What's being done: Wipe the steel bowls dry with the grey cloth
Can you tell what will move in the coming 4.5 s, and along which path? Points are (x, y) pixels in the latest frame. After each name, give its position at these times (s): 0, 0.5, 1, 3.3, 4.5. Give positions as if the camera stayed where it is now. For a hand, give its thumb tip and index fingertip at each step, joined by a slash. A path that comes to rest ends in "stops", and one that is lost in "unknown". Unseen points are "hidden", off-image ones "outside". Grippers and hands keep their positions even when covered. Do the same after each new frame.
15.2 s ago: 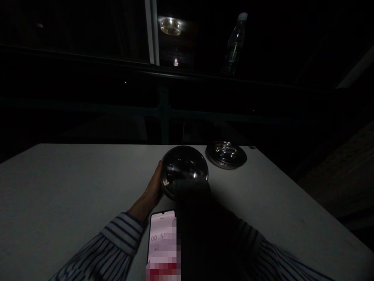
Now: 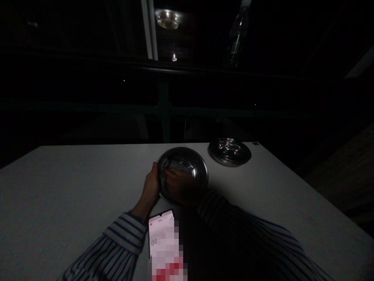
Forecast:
grey cloth: (168, 175) (168, 176) (168, 178) hidden (171, 168)
left hand: (157, 161)/(167, 170) (158, 162)/(167, 170) (158, 163)/(168, 169) (157, 164)/(168, 170) (167, 169)/(169, 163)

